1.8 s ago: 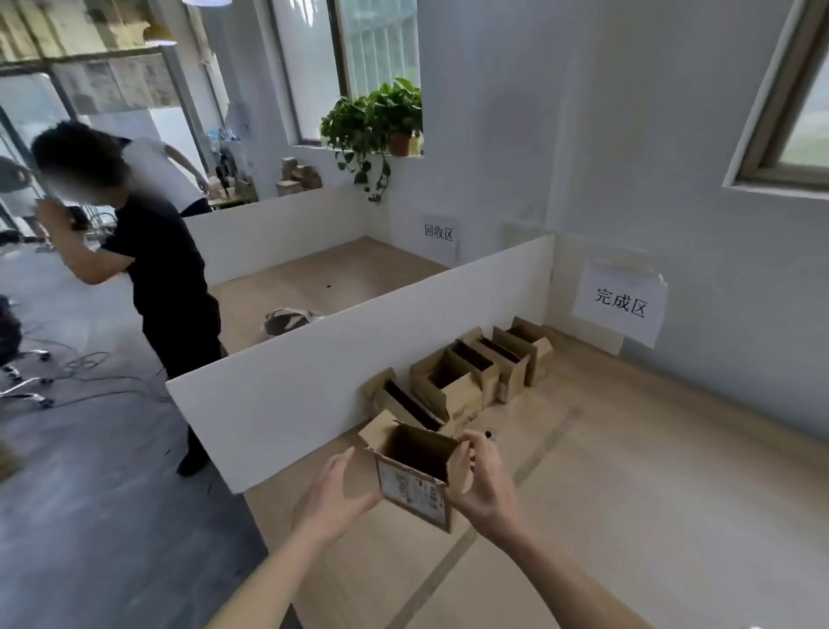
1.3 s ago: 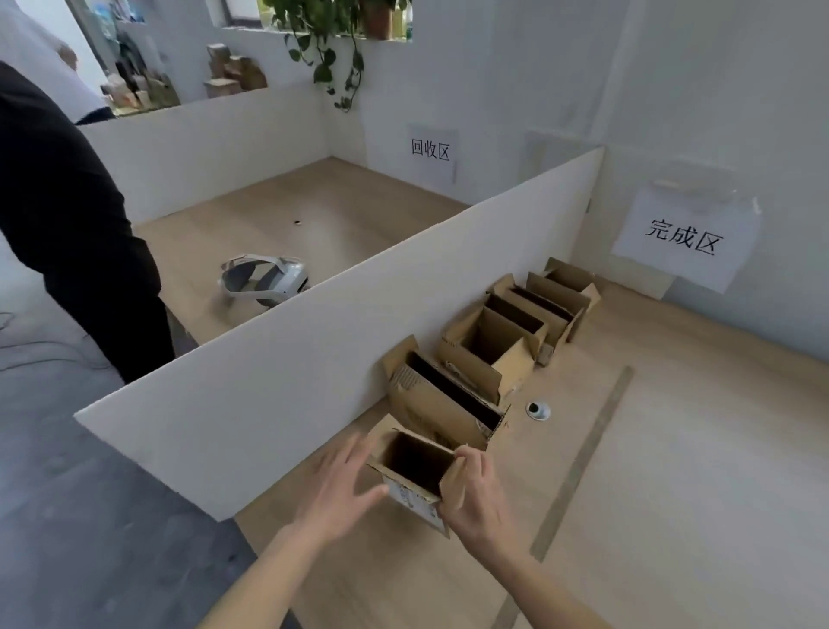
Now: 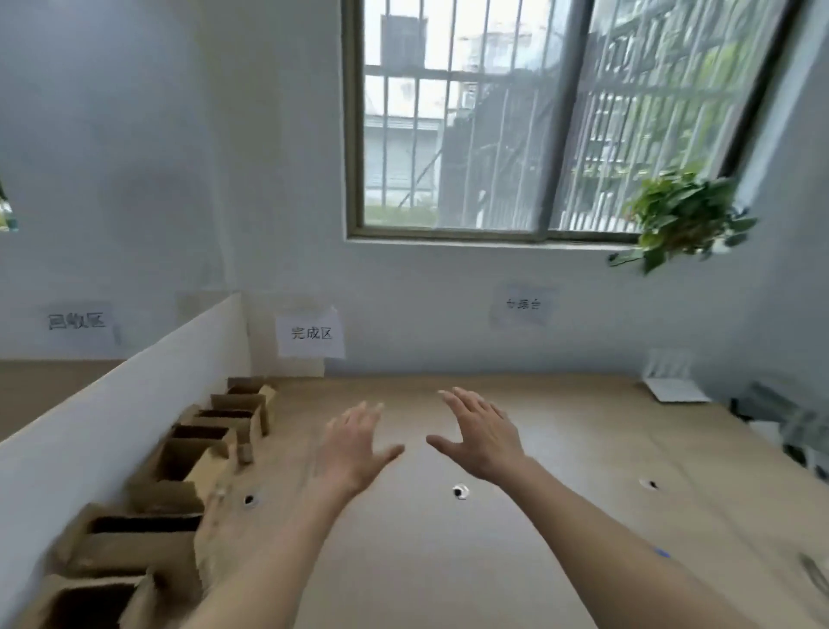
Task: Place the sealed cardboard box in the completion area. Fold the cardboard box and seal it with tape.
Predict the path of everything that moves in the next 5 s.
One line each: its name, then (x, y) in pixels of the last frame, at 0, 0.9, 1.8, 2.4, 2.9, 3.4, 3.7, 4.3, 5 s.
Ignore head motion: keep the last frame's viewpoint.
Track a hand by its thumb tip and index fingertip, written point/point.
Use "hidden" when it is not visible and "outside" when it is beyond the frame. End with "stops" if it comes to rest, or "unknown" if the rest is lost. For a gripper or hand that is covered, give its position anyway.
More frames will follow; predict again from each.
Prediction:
small brown cardboard box: hidden outside outside outside (785, 566) (778, 574) (778, 567) (744, 581) (751, 580)
blue tape dispenser: (662, 553) (662, 553) (662, 553) (662, 553) (662, 553) (662, 553) (662, 553) (662, 553) (656, 569)
left hand: (404, 442)/(379, 399) outside outside outside/(790, 491) (792, 570)/(762, 556) (789, 583)/(749, 569) (774, 579)/(720, 532) (733, 584)/(707, 567) (675, 571)/(642, 545)
right hand: (428, 433)/(441, 386) outside outside outside (824, 583)/(811, 549) (801, 579)/(783, 570) (790, 571)/(780, 537) (757, 591)/(739, 571) (747, 591)/(740, 576)

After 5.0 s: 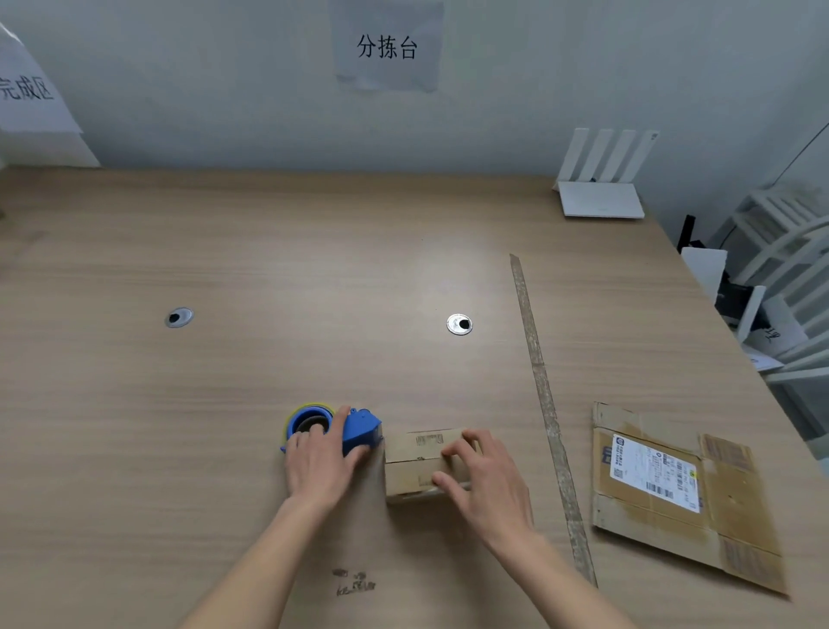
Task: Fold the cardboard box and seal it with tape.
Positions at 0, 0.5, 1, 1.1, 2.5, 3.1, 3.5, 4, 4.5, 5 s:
small brown cardboard box: (427, 464) (447, 479) (479, 476) (478, 474) (497, 485) (497, 485) (497, 485) (432, 467) (414, 467) (412, 467)
blue tape dispenser: (332, 432) (399, 455) (398, 463) (400, 463) (414, 461) (418, 461) (424, 463) (325, 466) (326, 470) (310, 472)
left hand: (363, 436)/(341, 399) (432, 447)/(414, 423) (439, 454)/(415, 433) (440, 453)/(416, 433) (461, 448)/(430, 431) (460, 449)/(434, 421) (465, 449)/(439, 423) (360, 449)/(333, 441) (354, 455)/(334, 442) (336, 453)/(309, 453)
right hand: (433, 473)/(445, 451) (439, 474)/(446, 457) (455, 477)/(456, 448) (454, 478)/(453, 448) (485, 451)/(486, 456) (478, 473)/(485, 469) (470, 453)/(473, 460) (467, 454)/(473, 456) (386, 446)/(420, 408) (384, 448)/(417, 410)

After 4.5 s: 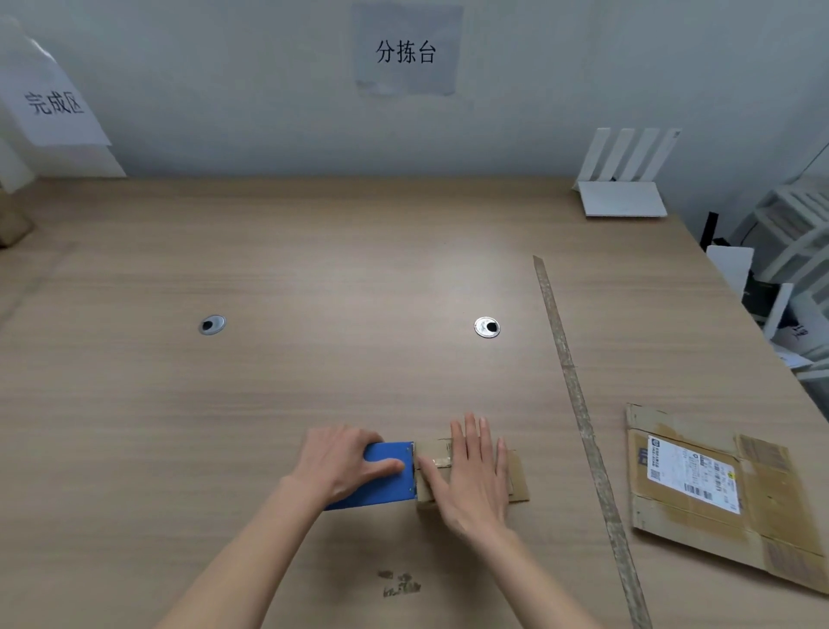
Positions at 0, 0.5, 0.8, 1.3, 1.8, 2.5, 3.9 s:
small brown cardboard box: (466, 473) (460, 473) (463, 474) (464, 473) (494, 479) (499, 459) (499, 459)
blue tape dispenser: (368, 475) (351, 476) (361, 482) (356, 477) (350, 481) (406, 463) (415, 477)
left hand: (399, 460)/(375, 447) (381, 458)/(351, 458) (393, 463)/(352, 462) (381, 462)/(359, 442) (376, 503)/(368, 462) (420, 479)/(420, 429) (450, 472)/(436, 439)
right hand: (427, 451)/(458, 412) (425, 453)/(454, 414) (425, 454)/(453, 415) (412, 479)/(442, 432) (468, 519)/(477, 442) (449, 451)/(440, 455) (544, 493)/(543, 487)

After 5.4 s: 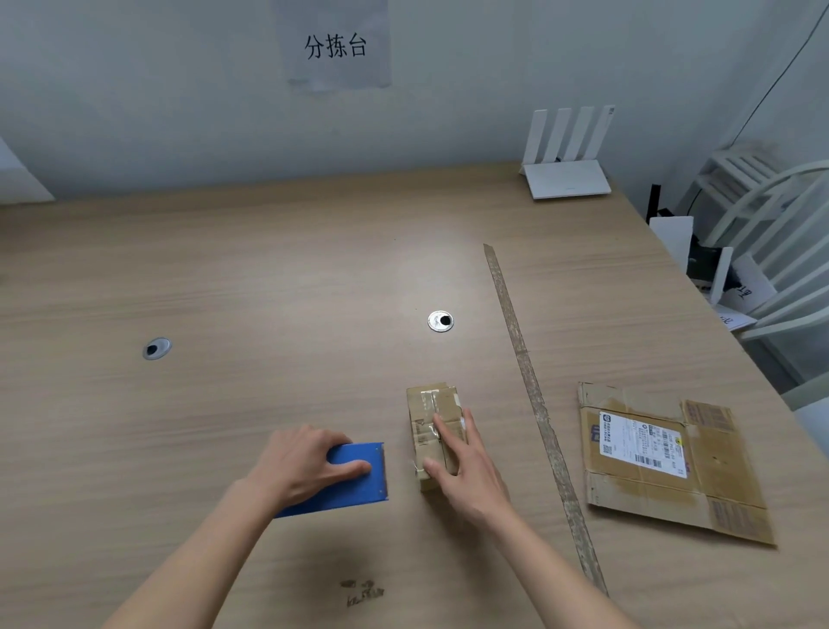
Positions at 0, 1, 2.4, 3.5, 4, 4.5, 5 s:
small brown cardboard box: (437, 432) (430, 438) (454, 452) stops
blue tape dispenser: (334, 477) (327, 466) (327, 476) (350, 473) (386, 485) (370, 492) (380, 492)
left hand: (364, 460)/(345, 449) (370, 469)/(337, 419) (378, 478)/(337, 438) (382, 476)/(375, 422) (409, 481)/(400, 439) (398, 464)/(376, 438) (407, 462)/(383, 440)
right hand: (423, 461)/(432, 412) (456, 485)/(439, 411) (461, 446)/(452, 408) (410, 440)/(404, 437) (434, 447)/(430, 441) (504, 455)/(513, 441) (510, 463)/(520, 446)

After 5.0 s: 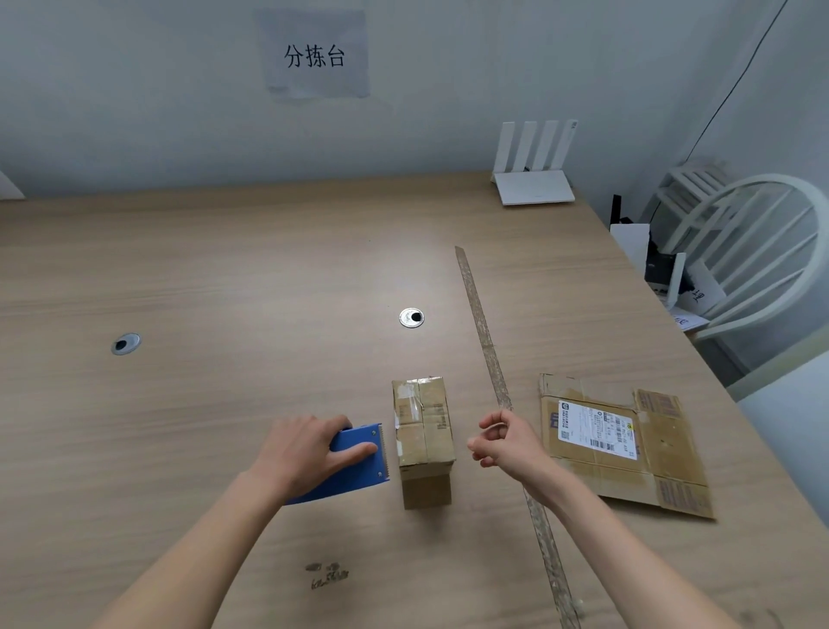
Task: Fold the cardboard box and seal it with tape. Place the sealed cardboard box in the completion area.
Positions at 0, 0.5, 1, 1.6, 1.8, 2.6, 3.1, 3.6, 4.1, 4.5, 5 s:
small brown cardboard box: (424, 438) (424, 438) (421, 428) (416, 429) (416, 427) (413, 431) (418, 379) (336, 241) outside hidden outside
blue tape dispenser: (339, 463) (355, 470) (354, 471) (338, 483) (354, 478) (314, 466) stops
left hand: (370, 443)/(350, 426) (389, 448)/(353, 443) (386, 447)/(347, 442) (370, 459)/(337, 451) (396, 450)/(355, 460) (360, 442)/(328, 434) (378, 369)/(394, 379) (342, 256)/(305, 239) outside unknown
right hand: (471, 445)/(481, 430) (453, 455)/(462, 437) (398, 448)/(451, 392) (404, 452)/(444, 393) (402, 453)/(445, 395) (390, 441)/(434, 409) (426, 347)/(458, 339) (383, 244)/(403, 154) outside unknown

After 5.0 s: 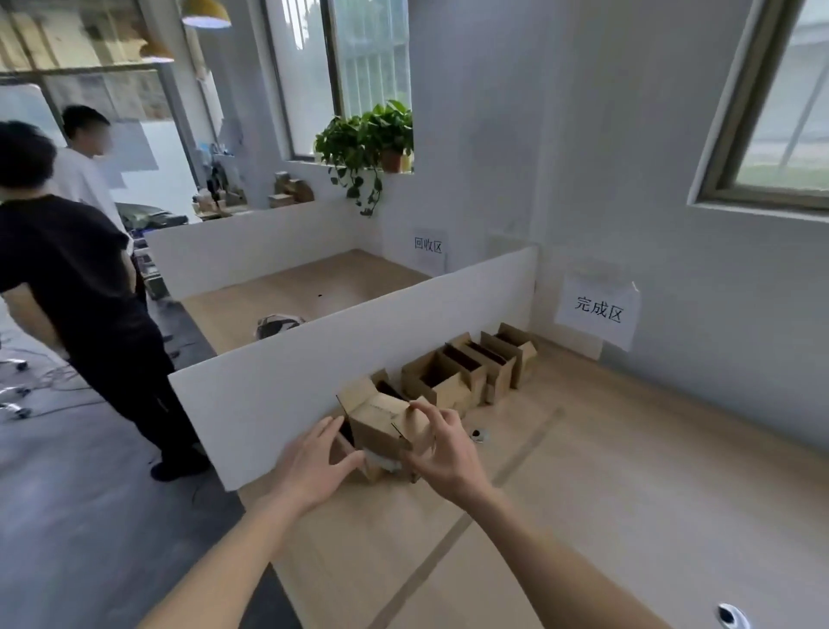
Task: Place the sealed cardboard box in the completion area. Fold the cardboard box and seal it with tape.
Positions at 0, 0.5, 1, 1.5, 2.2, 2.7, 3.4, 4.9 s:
small brown cardboard box: (383, 425) (310, 464) (319, 455) (313, 454) hidden hidden hidden hidden
left hand: (363, 445)/(340, 411) (304, 466)/(298, 444) (315, 473)/(319, 450) (310, 462)/(316, 438) outside unknown
right hand: (398, 453)/(411, 402) (321, 490)/(329, 450) (318, 492)/(336, 461) (333, 488)/(348, 455) outside unknown

